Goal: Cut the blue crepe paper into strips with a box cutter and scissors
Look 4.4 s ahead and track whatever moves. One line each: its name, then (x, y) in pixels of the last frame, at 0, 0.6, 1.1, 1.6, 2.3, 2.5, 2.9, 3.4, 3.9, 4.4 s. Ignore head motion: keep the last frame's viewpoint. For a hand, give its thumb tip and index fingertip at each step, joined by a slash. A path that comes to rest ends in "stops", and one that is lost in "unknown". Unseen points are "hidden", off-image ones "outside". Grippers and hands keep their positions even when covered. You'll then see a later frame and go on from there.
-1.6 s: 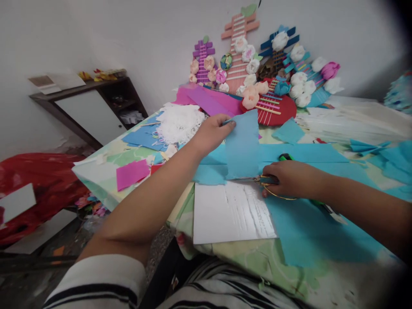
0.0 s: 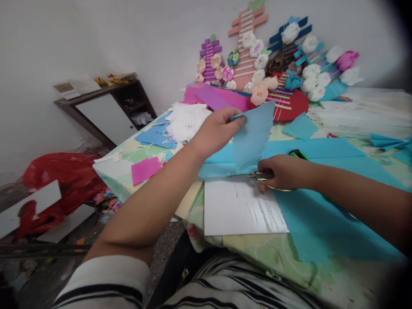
gold-handled scissors: (256, 175) (297, 176) (290, 174) (299, 178) (289, 177) (288, 177) (293, 177) (297, 177) (290, 178) (288, 180)
small rectangular piece of blue crepe paper: (252, 136) (238, 112) (197, 134) hidden hidden hidden hidden hidden hidden hidden
left hand: (244, 118)/(245, 126) (220, 96)/(221, 101) (198, 131)/(195, 127) (257, 179)/(248, 182) (257, 171)/(254, 178) (257, 172)/(254, 178) (257, 171)/(254, 177) (256, 168)/(254, 174) (259, 167)/(255, 172) (260, 169)/(254, 173)
right hand: (260, 188)/(266, 179) (301, 186)/(310, 178) (298, 178)/(304, 174) (309, 185)/(316, 180) (299, 182)/(308, 180) (299, 184)/(308, 180) (306, 181)/(313, 180) (305, 183)/(314, 182) (297, 184)/(307, 183) (293, 187)/(302, 185)

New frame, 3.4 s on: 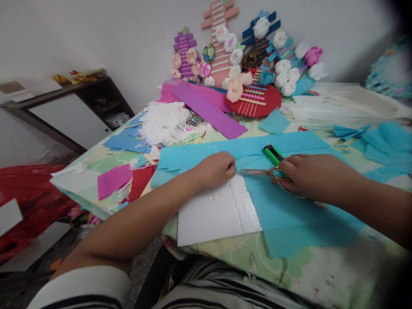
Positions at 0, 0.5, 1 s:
gold-handled scissors: (270, 173) (264, 174) (262, 176)
right hand: (276, 179)/(285, 176) (270, 180)/(279, 178) (266, 184)/(275, 179)

